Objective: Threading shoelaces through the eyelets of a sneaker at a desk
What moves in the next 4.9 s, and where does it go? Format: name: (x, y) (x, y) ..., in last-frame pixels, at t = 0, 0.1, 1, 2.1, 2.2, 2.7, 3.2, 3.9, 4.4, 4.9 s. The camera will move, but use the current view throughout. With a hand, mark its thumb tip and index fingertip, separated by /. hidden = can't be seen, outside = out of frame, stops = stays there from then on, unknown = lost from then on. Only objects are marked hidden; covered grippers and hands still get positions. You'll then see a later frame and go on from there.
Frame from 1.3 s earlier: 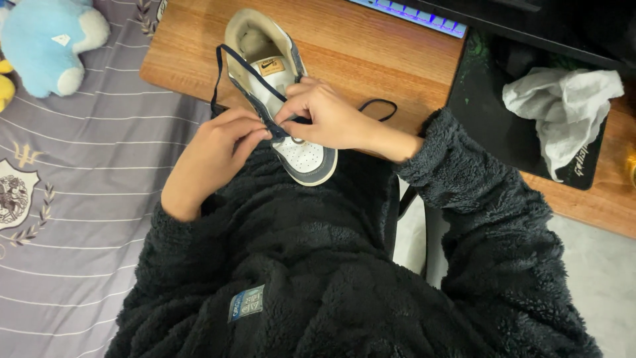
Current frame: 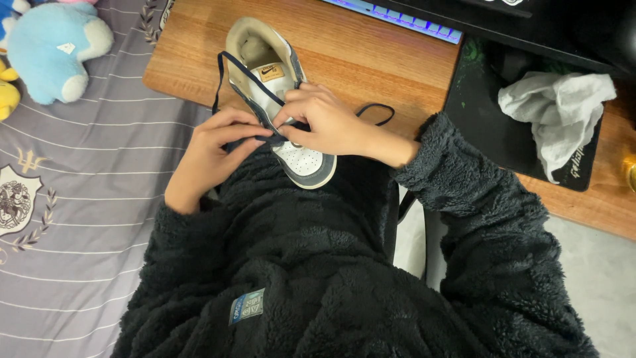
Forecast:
navy shoelace: (276, 100) (276, 100) (277, 100) (279, 100) (277, 99) (298, 121) (295, 120) (295, 117) (276, 126) (279, 121)
left hand: (262, 139)/(267, 133) (264, 137)/(269, 130) (263, 137)/(270, 138) (276, 129)/(273, 131) (274, 126)/(271, 131) (253, 130)/(258, 141) (261, 147)/(253, 146) (257, 148)/(244, 153) (262, 139)/(246, 151) (271, 127)/(260, 124)
right hand: (280, 132)/(278, 129) (280, 132)/(278, 129) (278, 131)/(280, 126) (280, 129)/(282, 125) (282, 124)/(284, 122) (308, 104)/(310, 107) (344, 88)/(342, 90) (370, 73)/(363, 76) (281, 124)/(284, 112) (280, 124)/(286, 120)

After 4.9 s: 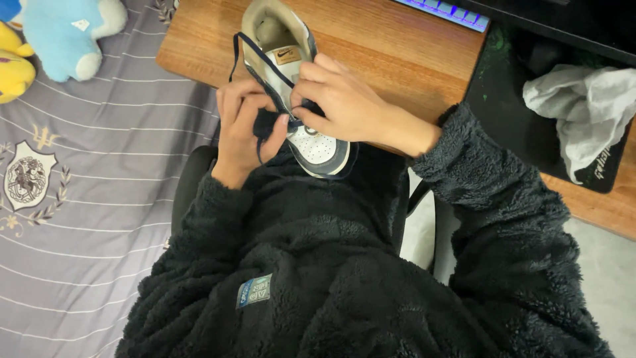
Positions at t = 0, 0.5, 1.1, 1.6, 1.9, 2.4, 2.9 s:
navy shoelace: (292, 107) (301, 105) (317, 102) (319, 101) (320, 102) (323, 100) (299, 113)
left hand: (284, 113)/(273, 110) (280, 111)/(272, 123) (277, 113)/(272, 128) (301, 129)/(293, 127) (300, 128)/(293, 127) (297, 126)/(294, 127) (289, 119)/(293, 127)
right hand: (294, 110)/(300, 106) (310, 95)/(317, 96) (334, 83)/(337, 82) (309, 183)/(314, 153) (297, 181)/(312, 170) (362, 180)/(394, 176) (301, 118)/(308, 105)

